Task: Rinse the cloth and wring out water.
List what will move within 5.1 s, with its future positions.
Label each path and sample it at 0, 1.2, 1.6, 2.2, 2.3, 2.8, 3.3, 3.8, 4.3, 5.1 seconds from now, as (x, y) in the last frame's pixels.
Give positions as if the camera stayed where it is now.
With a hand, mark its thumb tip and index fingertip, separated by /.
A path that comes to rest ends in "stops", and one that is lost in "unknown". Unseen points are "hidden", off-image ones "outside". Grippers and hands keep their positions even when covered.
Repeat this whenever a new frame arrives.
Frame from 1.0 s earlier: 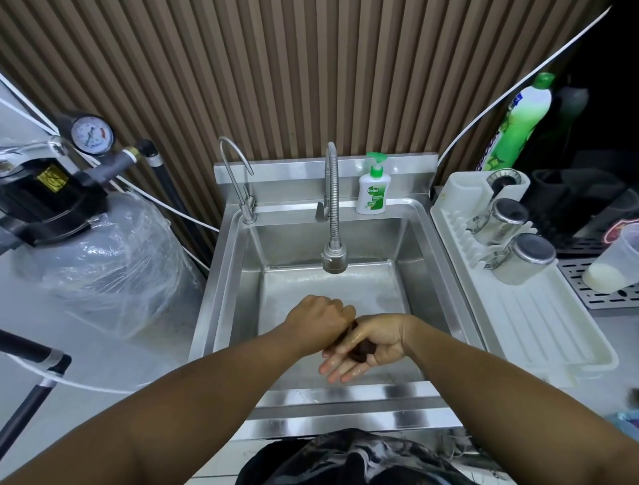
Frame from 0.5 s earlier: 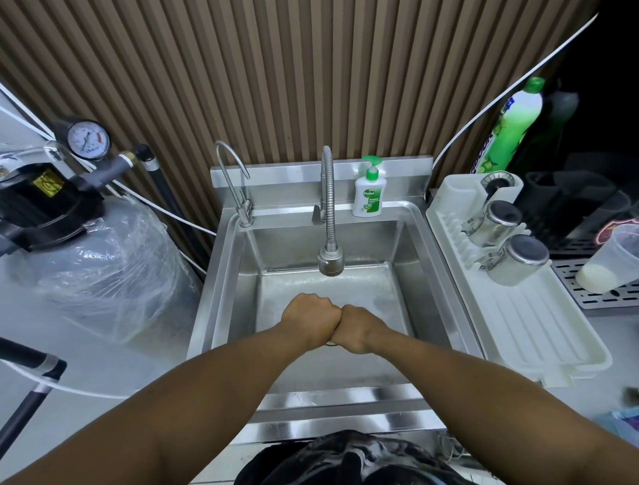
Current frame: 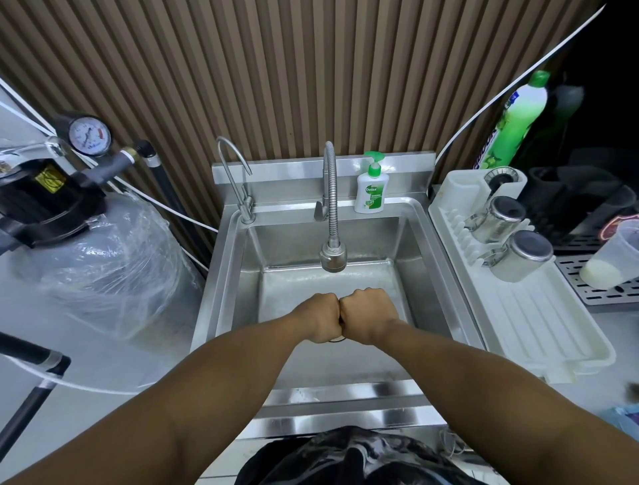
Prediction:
dark brown cloth: hidden (354, 308) (367, 293) (382, 295) (383, 293) (396, 286) (386, 279) (391, 263) (388, 246) (427, 261)
left hand: (328, 324)/(327, 326) (353, 337)/(350, 334) (383, 310)/(372, 300) (375, 279)/(381, 273) (373, 276)/(379, 272) (382, 255)/(383, 263) (377, 246)/(382, 242) (376, 237)/(374, 221) (366, 225)/(366, 220) (397, 228)/(399, 226)
right hand: (348, 315)/(350, 318) (355, 336)/(348, 302) (374, 302)/(377, 295) (388, 273)/(376, 273) (390, 270)/(387, 269) (407, 236)/(408, 247) (399, 247)/(396, 247) (415, 231)/(409, 242) (418, 236)/(412, 222) (449, 257)/(454, 229)

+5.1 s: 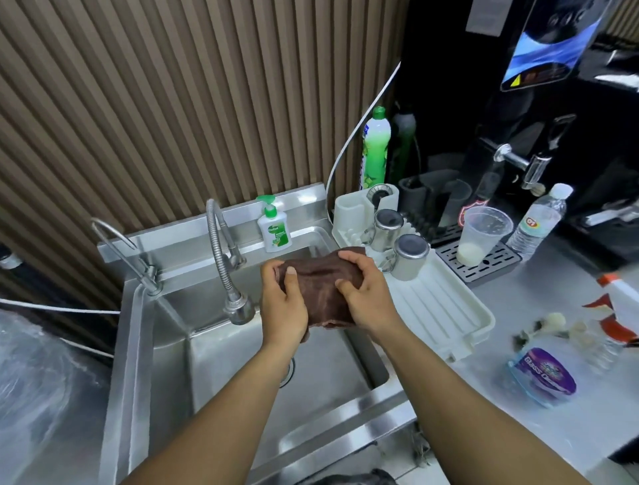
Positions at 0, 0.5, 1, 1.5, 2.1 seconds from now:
dark brown cloth: (321, 290) (395, 299) (440, 308) (427, 304) (433, 306)
left hand: (287, 267)/(289, 265) (367, 274)/(366, 273) (418, 287)/(413, 285) (429, 323)/(412, 296) (430, 309)/(413, 297)
right hand: (340, 280)/(337, 254) (423, 289)/(411, 269) (467, 296)/(451, 278) (434, 314)/(434, 291) (444, 294)/(442, 301)

